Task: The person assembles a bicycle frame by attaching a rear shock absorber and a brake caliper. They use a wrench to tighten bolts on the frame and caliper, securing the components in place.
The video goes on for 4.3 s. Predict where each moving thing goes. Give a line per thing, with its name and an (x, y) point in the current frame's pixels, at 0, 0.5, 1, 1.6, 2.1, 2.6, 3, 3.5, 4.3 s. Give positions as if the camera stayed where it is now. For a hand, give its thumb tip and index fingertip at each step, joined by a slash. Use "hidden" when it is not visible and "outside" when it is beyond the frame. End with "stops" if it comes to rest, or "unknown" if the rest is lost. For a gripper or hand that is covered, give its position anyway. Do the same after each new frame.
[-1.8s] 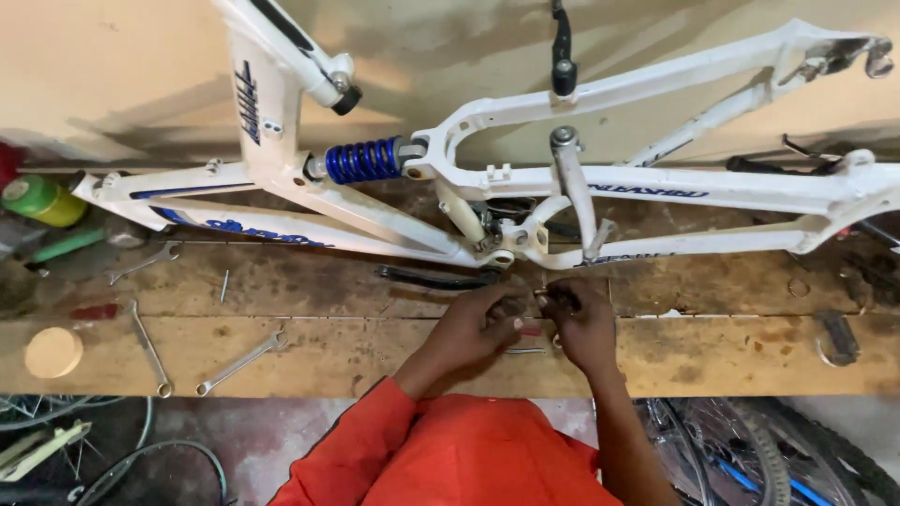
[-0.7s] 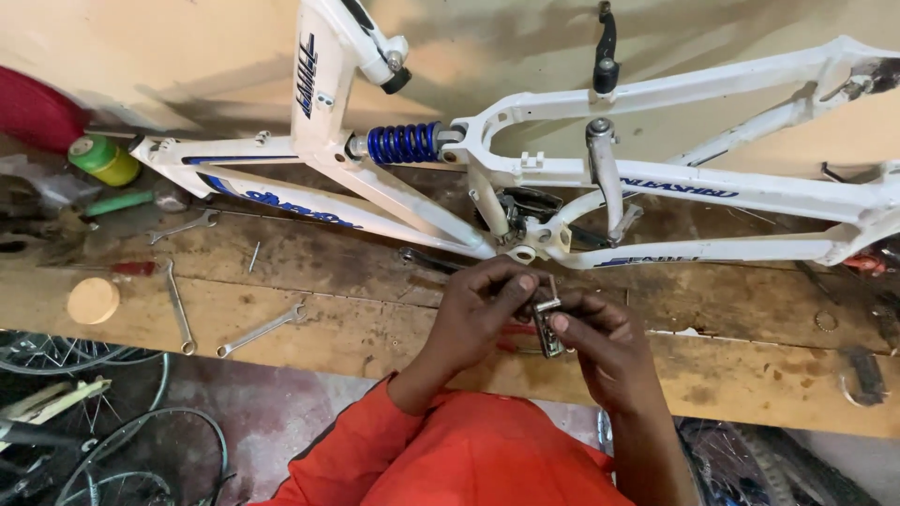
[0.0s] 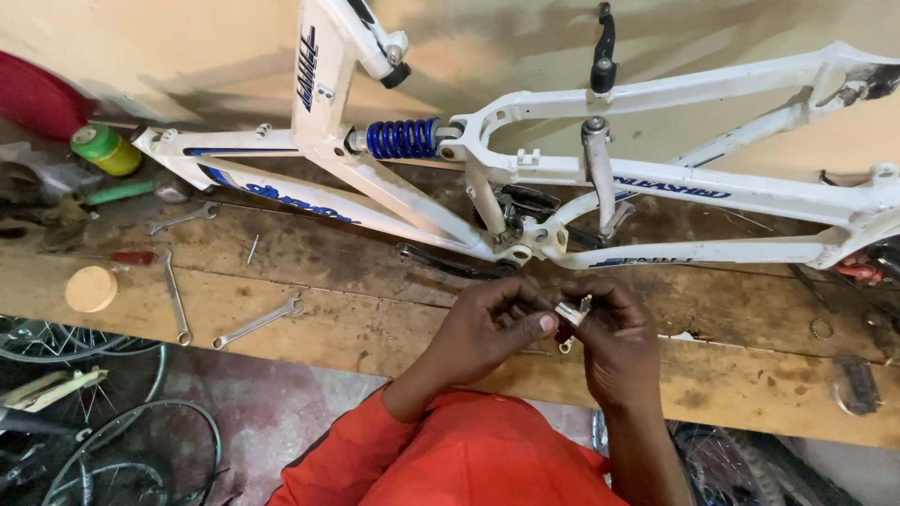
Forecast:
folding metal hex key multi-tool: (572, 313) (558, 304) (541, 307) (543, 298) (544, 297) (561, 309) (562, 315) (571, 327) (562, 353)
left hand: (553, 321)/(551, 312) (549, 303)/(547, 288) (529, 276)/(528, 269) (547, 322)/(551, 282) (542, 321)/(535, 311) (545, 301)/(536, 297) (560, 312)/(551, 308) (570, 319)/(557, 315) (561, 330)/(551, 329)
right hand: (563, 308)/(574, 290) (552, 304)/(565, 287) (567, 294)/(553, 272) (562, 303)/(579, 264) (561, 309)/(580, 270) (585, 300)/(564, 278) (594, 301)/(551, 302) (595, 320)/(552, 325) (561, 347)/(537, 342)

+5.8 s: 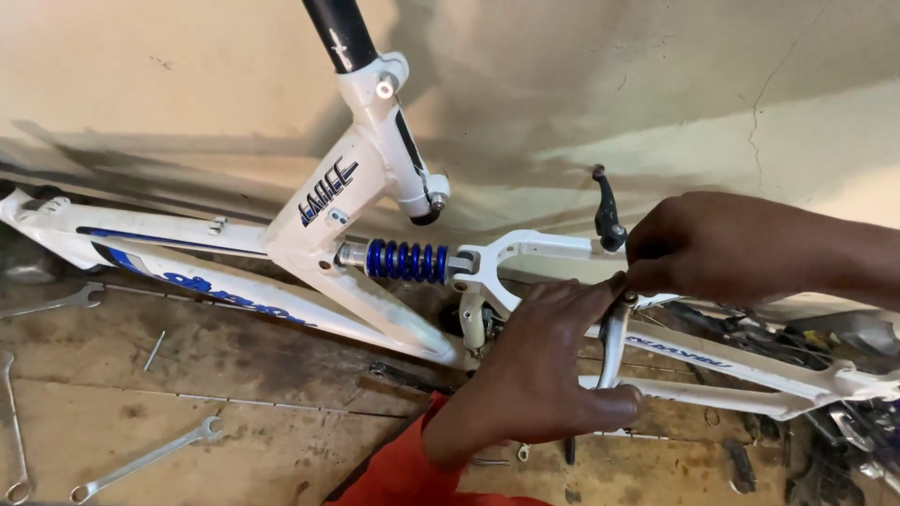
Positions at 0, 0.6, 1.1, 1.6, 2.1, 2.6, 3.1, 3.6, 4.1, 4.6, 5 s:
folding metal hex key multi-tool: (636, 288) hidden hidden hidden hidden (658, 248) (655, 250) (655, 255) (662, 258) (663, 254) (655, 254)
silver brake arm: (613, 346) (616, 346) (613, 346) (610, 329) (618, 318) (657, 335) (665, 376) stops
left hand: (636, 399)/(629, 300) (639, 390)/(618, 277) (633, 388)/(614, 256) (621, 377)/(616, 258) (633, 369)/(611, 246) (662, 380)/(629, 254) (643, 282)/(650, 239) (644, 290)/(645, 247) (644, 280)/(656, 237) (654, 272)/(669, 241) (650, 282)/(655, 259)
right hand: (621, 277)/(649, 302) (603, 284)/(653, 306) (603, 298)/(640, 305) (614, 306)/(636, 304) (637, 294)/(641, 272) (641, 297)/(641, 265) (653, 268)/(641, 251) (675, 253)/(656, 209) (679, 252)/(673, 224) (677, 243)/(679, 234) (655, 264)/(685, 261)

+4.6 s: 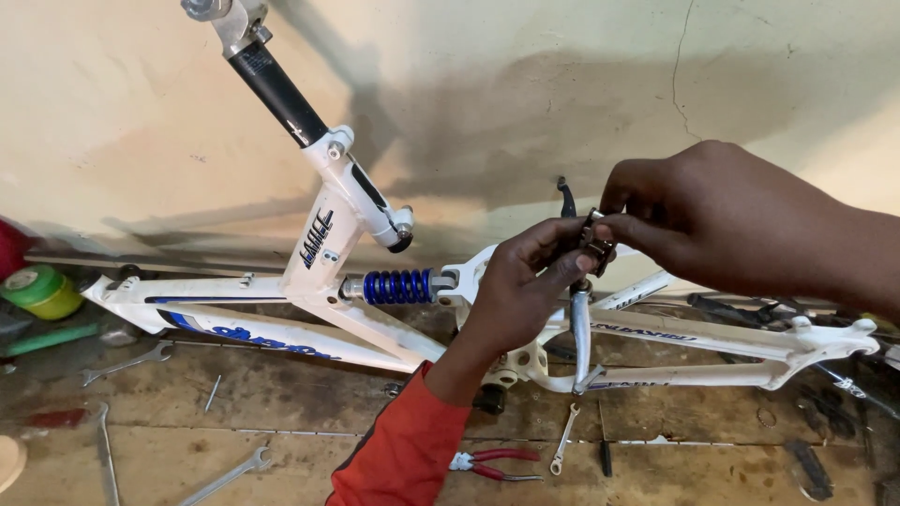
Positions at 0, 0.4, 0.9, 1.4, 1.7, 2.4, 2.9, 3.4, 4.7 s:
folding metal hex key multi-tool: (596, 239) (591, 240) (588, 241) (587, 229) (584, 230) (576, 232) hidden hidden (544, 277)
left hand: (589, 255)/(603, 227) (592, 266)/(595, 245) (582, 258)/(575, 249) (575, 250)/(552, 272) (593, 274)/(549, 245) (580, 276)/(561, 233) (589, 277)/(567, 273) (584, 276)/(574, 279) (594, 274)/(578, 275)
right hand: (602, 227)/(610, 220) (592, 249)/(618, 242) (586, 257)/(586, 233) (550, 226)/(573, 209) (551, 195)/(597, 238) (548, 223)/(552, 231) (576, 170)/(567, 238) (565, 197)/(566, 226) (533, 259)/(546, 274)

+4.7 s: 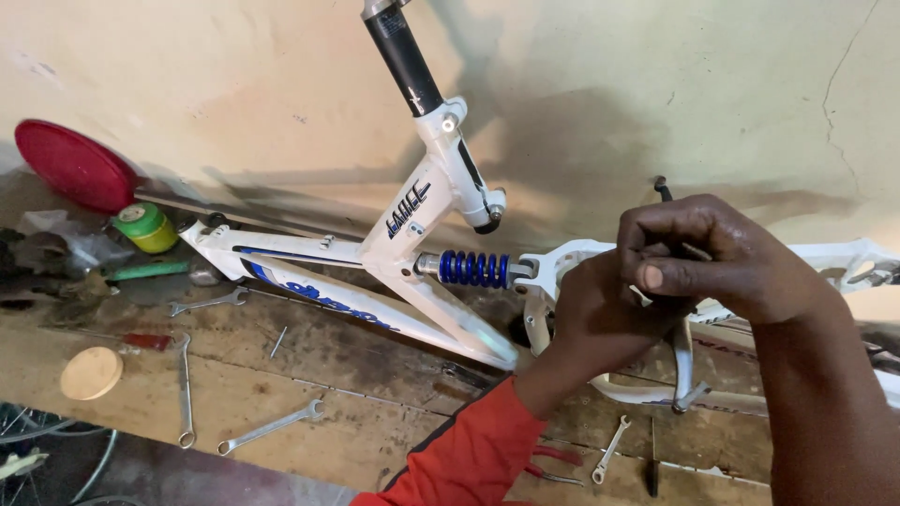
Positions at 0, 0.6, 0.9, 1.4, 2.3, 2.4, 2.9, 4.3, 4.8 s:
folding metal hex key multi-tool: (647, 288) (674, 280) (688, 275) (697, 266) (712, 248) (711, 247) (704, 242) hidden (695, 256)
left hand: (696, 292)/(673, 290) (678, 303)/(676, 286) (671, 299)/(666, 289) (695, 296)/(678, 284) (682, 298)/(668, 296) (686, 300)/(673, 297) (680, 297)/(664, 290) (687, 302)/(674, 287) (666, 306)/(659, 295)
right hand: (641, 267)/(646, 285) (671, 221)/(658, 245) (690, 203)/(675, 222) (704, 162)/(654, 211) (676, 203)/(670, 213) (676, 195)/(663, 228) (663, 224)/(662, 239) (692, 209)/(663, 252) (667, 230)/(652, 225)

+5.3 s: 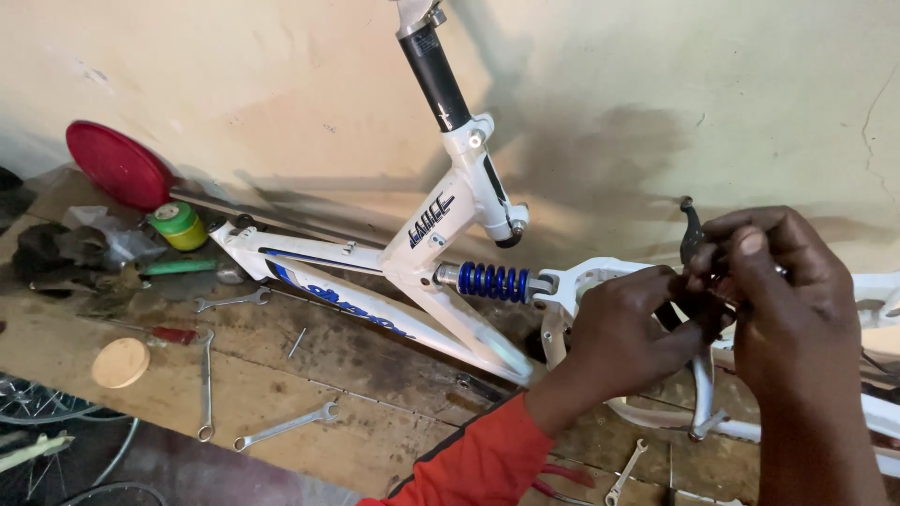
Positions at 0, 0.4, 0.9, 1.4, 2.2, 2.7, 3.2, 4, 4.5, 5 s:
folding metal hex key multi-tool: (731, 278) (731, 282) (731, 287) hidden hidden hidden hidden (723, 267) (738, 249) (734, 267)
left hand: (712, 317)/(692, 314) (704, 326)/(688, 315) (687, 326)/(683, 313) (708, 320)/(684, 319) (704, 321)/(682, 320) (693, 317)/(678, 309) (699, 320)/(695, 308) (686, 317)/(685, 308) (699, 319)/(699, 305) (705, 322)/(696, 313)
right hand: (739, 234)/(714, 241) (779, 194)/(703, 239) (765, 213)/(707, 252) (707, 203)/(670, 244) (705, 218)/(681, 257) (695, 248)/(677, 258) (767, 163)/(703, 222) (665, 262)/(683, 241) (726, 217)/(685, 226) (753, 235)/(716, 252)

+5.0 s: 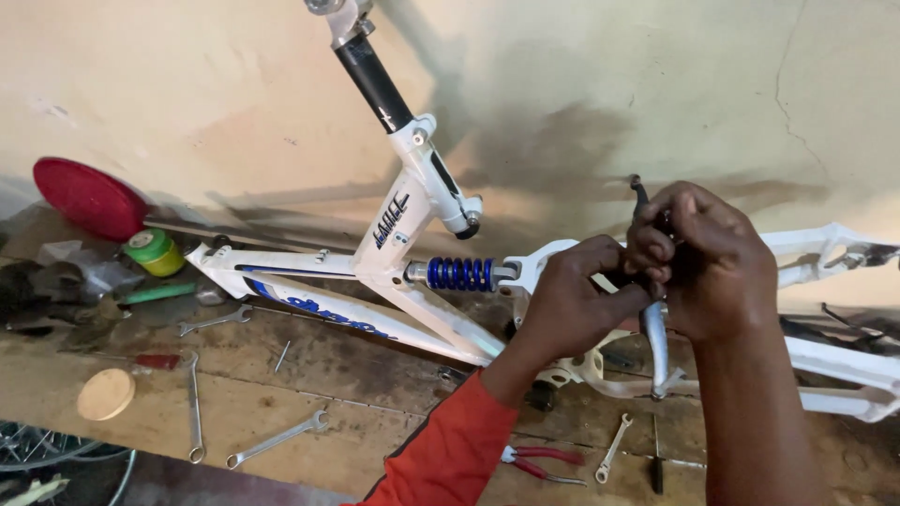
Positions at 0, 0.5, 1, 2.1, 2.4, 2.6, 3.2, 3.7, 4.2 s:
folding metal hex key multi-tool: (667, 233) (663, 222) (681, 185) (661, 182) (654, 185) (643, 192) stops
left hand: (654, 289)/(645, 281) (632, 278)/(642, 273) (624, 232)/(630, 213) (651, 225)/(648, 223) (647, 223)/(637, 224) (650, 224)/(643, 221) (649, 226)/(655, 205) (637, 207)/(652, 209) (636, 194)/(625, 217)
right hand: (678, 202)/(651, 222) (630, 207)/(630, 203) (662, 151)/(658, 155) (648, 155)/(648, 166) (643, 159)/(643, 165) (634, 166)/(635, 167) (648, 169)/(645, 170) (653, 165)/(635, 159) (649, 164)/(631, 160)

